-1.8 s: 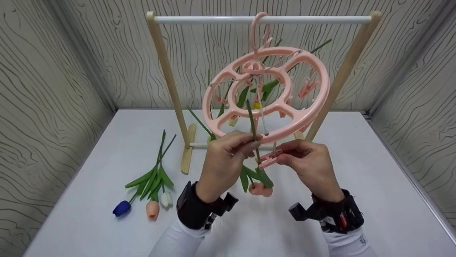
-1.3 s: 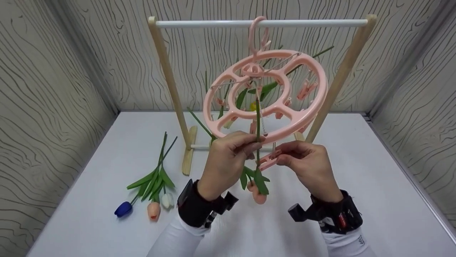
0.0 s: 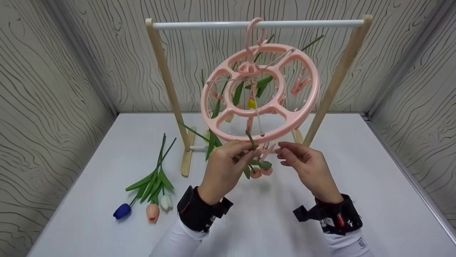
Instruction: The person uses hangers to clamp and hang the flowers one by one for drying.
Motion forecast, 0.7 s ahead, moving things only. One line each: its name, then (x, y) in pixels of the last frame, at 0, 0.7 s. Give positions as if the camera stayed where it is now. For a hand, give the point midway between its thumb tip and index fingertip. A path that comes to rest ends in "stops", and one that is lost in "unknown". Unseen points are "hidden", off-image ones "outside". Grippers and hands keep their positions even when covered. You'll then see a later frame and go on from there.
right hand: (285, 155) (296, 157)

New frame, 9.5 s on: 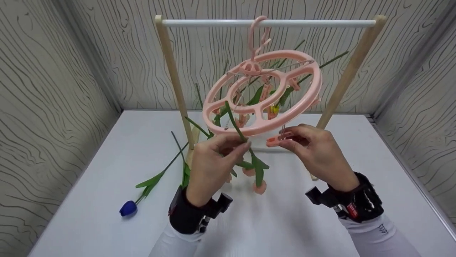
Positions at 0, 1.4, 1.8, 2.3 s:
left hand: (255, 149) (256, 138) (258, 138) unknown
right hand: (284, 145) (266, 144) (266, 145) unknown

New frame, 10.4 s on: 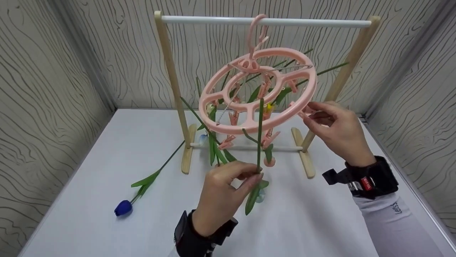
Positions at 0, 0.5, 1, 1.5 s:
right hand: (310, 118) (306, 125) (281, 138) unknown

